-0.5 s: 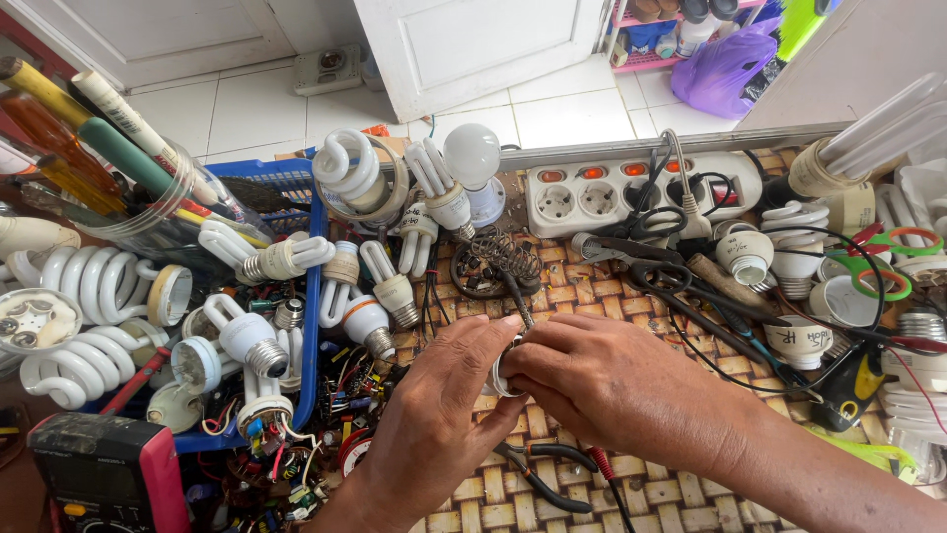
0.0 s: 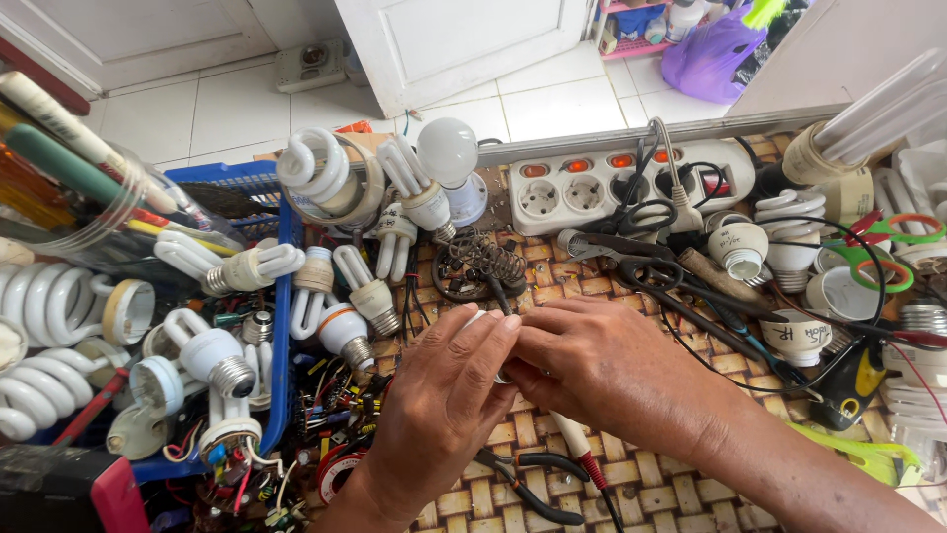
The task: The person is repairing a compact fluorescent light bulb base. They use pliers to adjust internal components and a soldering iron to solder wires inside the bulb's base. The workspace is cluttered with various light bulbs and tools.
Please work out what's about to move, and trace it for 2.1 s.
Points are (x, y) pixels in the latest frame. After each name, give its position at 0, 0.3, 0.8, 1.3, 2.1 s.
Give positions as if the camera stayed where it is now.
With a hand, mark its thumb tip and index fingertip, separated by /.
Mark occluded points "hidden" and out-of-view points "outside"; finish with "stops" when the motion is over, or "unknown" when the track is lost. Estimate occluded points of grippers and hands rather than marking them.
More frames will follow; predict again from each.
white plastic bulb base: (503, 361) (503, 350) (497, 343) (501, 348) (503, 338)
left hand: (515, 370)/(513, 324) (514, 365)/(499, 318) (510, 363)/(489, 310) (514, 357)/(501, 312) (518, 359)/(501, 324)
right hand: (500, 372)/(519, 364) (505, 358)/(513, 350) (505, 353)/(496, 343) (501, 352)/(506, 347) (530, 330)/(527, 325)

